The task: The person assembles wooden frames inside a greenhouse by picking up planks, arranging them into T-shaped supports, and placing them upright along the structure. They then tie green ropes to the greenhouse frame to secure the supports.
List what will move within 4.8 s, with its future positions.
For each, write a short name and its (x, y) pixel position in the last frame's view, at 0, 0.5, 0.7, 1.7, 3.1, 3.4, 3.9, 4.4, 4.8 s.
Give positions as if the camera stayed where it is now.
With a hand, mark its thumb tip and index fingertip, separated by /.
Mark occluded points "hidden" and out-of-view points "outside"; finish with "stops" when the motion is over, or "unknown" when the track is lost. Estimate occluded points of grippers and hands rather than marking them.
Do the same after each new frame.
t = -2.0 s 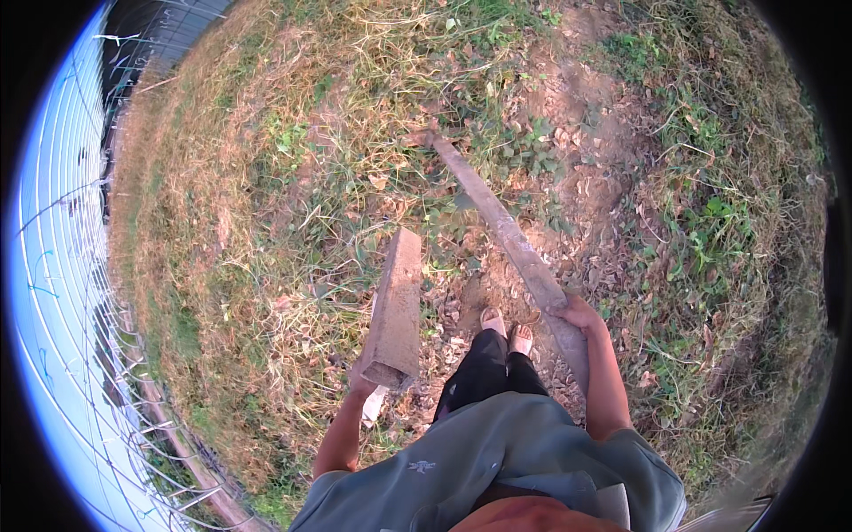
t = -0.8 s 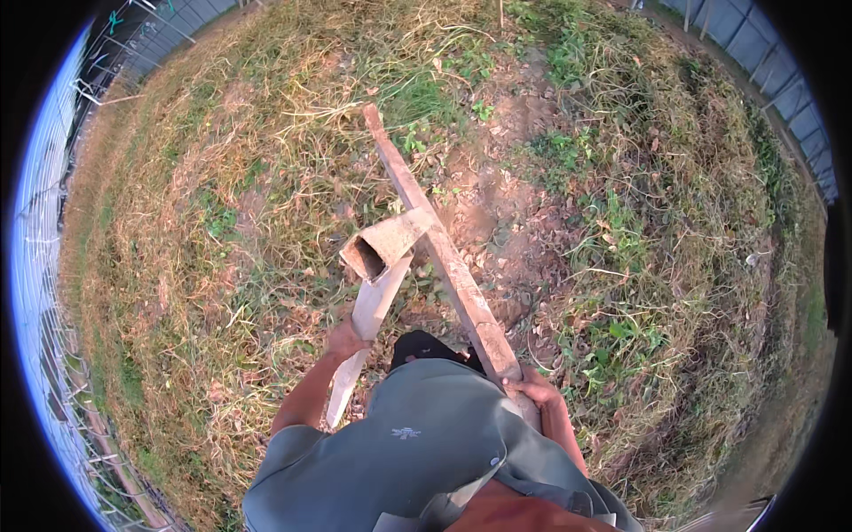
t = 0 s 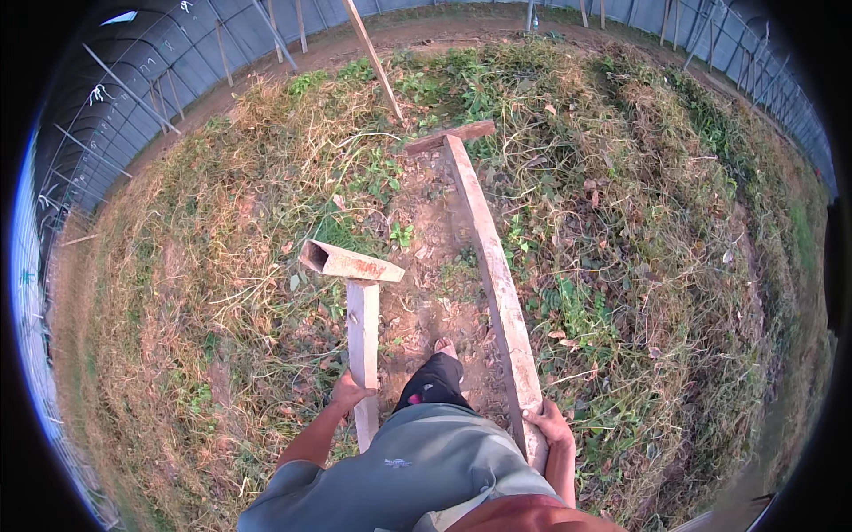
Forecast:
weathered wooden T-shaped support: (503, 293) outside outside outside outside outside outside outside outside
pale wooden T-shaped support with rusty crossbar: (362, 362) (352, 258) (364, 205) (390, 83) (392, 17) (393, 15) (388, 2) outside outside
left hand: (373, 392)/(357, 375) (366, 276)/(350, 266) (377, 222)/(363, 218) (399, 86)/(383, 88) (402, 18)/(392, 21) (400, 15)/(390, 18) (396, 2)/(386, 5) outside/(374, 1) outside
right hand: (522, 414)/(527, 400) (518, 275)/(521, 274) (512, 209)/(515, 214) (475, 69)/(480, 79) (450, 7)/(454, 13) outside/(449, 1) outside outside outside

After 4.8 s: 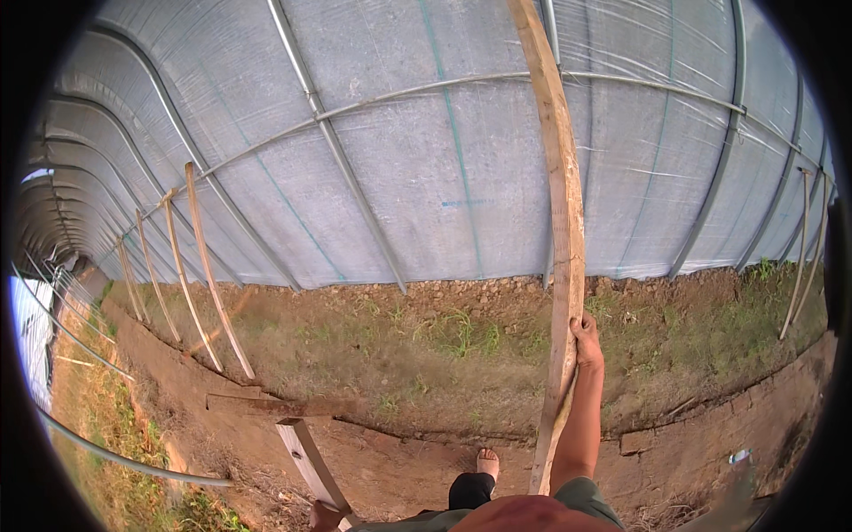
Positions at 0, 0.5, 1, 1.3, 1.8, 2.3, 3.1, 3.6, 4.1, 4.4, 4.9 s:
weathered wooden T-shaped support: (567, 226) (536, 270) (517, 263) (528, 168) stops
pale wooden T-shaped support with rusty crossbar: (326, 492) (306, 464) (304, 419) (286, 340) (348, 216) (438, 185) (494, 250) (332, 319) (152, 392) stops
left hand: (354, 510)/(321, 499) (325, 476)/(312, 465) (324, 432)/(311, 421) (307, 356)/(292, 347) (369, 234)/(342, 228) (340, 429)/(332, 427) (400, 529)/outside outside outside outside unknown
right hand: (573, 318)/(566, 303) (545, 309)/(553, 300) (537, 330)/(550, 322) (449, 382)/(455, 375) (362, 270)/(378, 262) (432, 224)/(450, 222) (486, 267)/(492, 257) (427, 503)/(424, 503) (400, 511)/(404, 508) outside unknown

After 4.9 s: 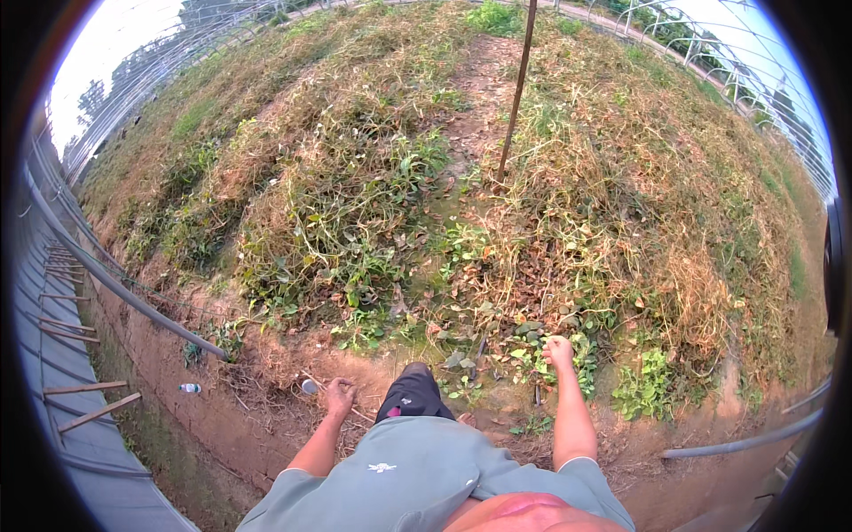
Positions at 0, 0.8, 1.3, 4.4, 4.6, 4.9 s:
plain wooden post: (520, 80) (520, 80) (520, 80) (556, 63) (553, 68) (571, 62)
left hand: (355, 388)/(349, 386) (480, 207)/(488, 199) (452, 117)/(451, 119) unknown
right hand: (547, 341)/(545, 341) (401, 217)/(397, 209) (450, 108)/(448, 109) (531, 49)/(546, 55) (531, 54)/(545, 56) (540, 59)/(550, 62)

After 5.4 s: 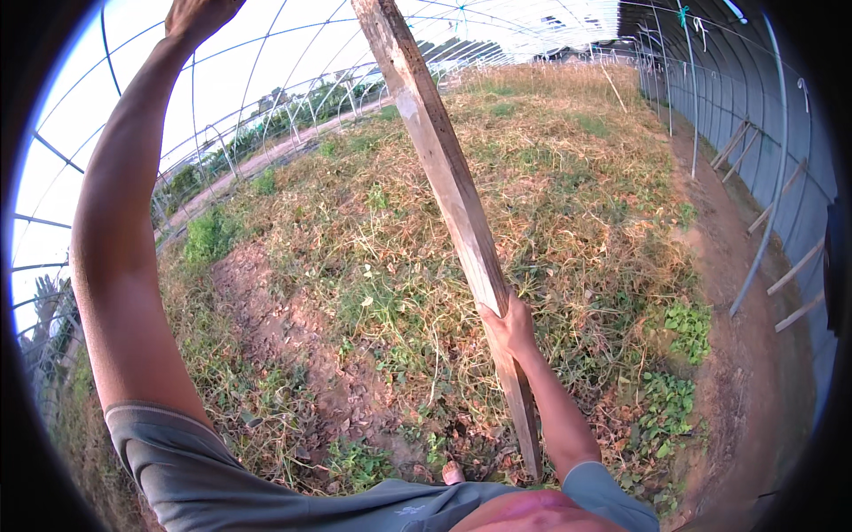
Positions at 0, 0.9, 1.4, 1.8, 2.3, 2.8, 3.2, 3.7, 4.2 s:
plain wooden post: (473, 246) (484, 254) (442, 278) (456, 323) (491, 387) (467, 400) (449, 393) (478, 357) (483, 361)
left hand: outside (231, 3)/outside (241, 89)/(235, 86) (347, 176)/(378, 177) (363, 154)/(370, 157) (316, 160)/(315, 162) (344, 240)/(348, 245) (470, 307)/(456, 303) (464, 298)/(440, 294)
right hand: (482, 306)/(492, 284) (492, 310)/(502, 289) (451, 328)/(465, 310) (443, 337)/(461, 323) (494, 423)/(517, 410) (469, 426)/(496, 408) (508, 477)/(528, 462) (552, 482)/(567, 470) (533, 468)/(549, 441)

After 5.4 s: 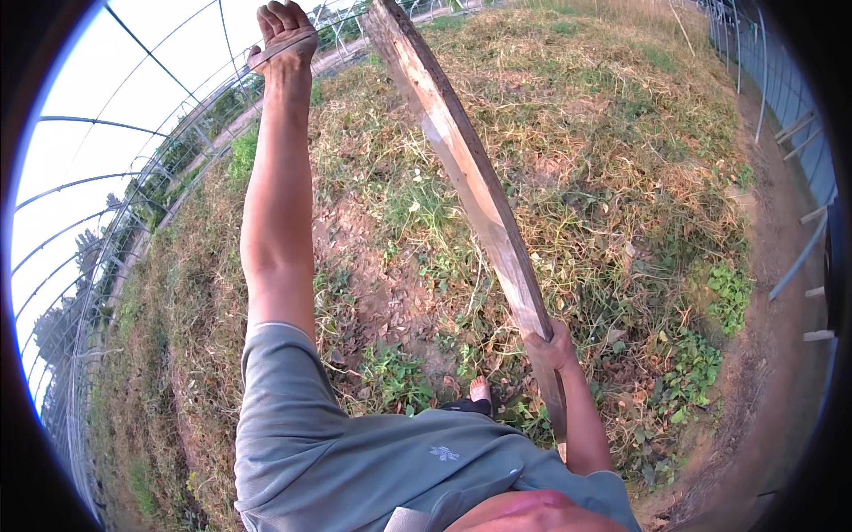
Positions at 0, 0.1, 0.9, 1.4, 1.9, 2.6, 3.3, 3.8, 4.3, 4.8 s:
plain wooden post: (499, 239) (503, 243) (487, 299) (491, 271) (483, 235) (458, 225) (488, 275) (572, 267) (652, 360) outside
long thin wire: (282, 49) (270, 64) (284, 171) (298, 229) (298, 229) (298, 229) (298, 229) hidden hidden hidden
left hand: (258, 52)/(273, 20) (275, 53)/(297, 33) (365, 84)/(367, 88) (435, 176)/(403, 165) (455, 167)/(415, 159) (440, 185)/(406, 174) (436, 184)/(405, 179) (516, 125)/(474, 99) outside (658, 482)/(684, 461)
right hand: (527, 336)/(531, 323) (527, 338)/(531, 324) (488, 325)/(508, 309) (537, 357)/(547, 340) (538, 142)/(518, 144) (419, 45)/(404, 53) (560, 380)/(576, 366) (594, 386)/(624, 381) (632, 410)/(656, 415) outside

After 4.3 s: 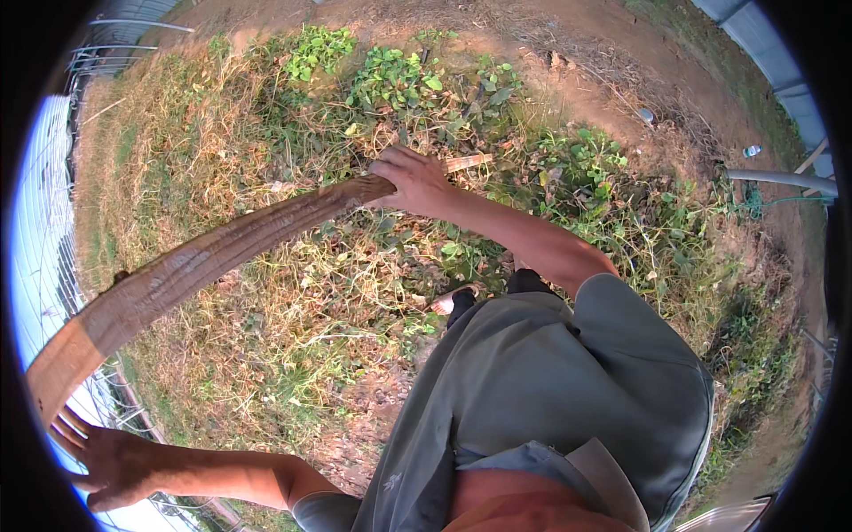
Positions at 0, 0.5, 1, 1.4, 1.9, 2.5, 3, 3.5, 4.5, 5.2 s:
plain wooden post: (313, 207) (566, 3) outside outside outside outside hidden hidden hidden hidden
right hand: (377, 206)/(378, 170) (551, 24)/(562, 15) (561, 14)/(564, 12) outside outside unknown

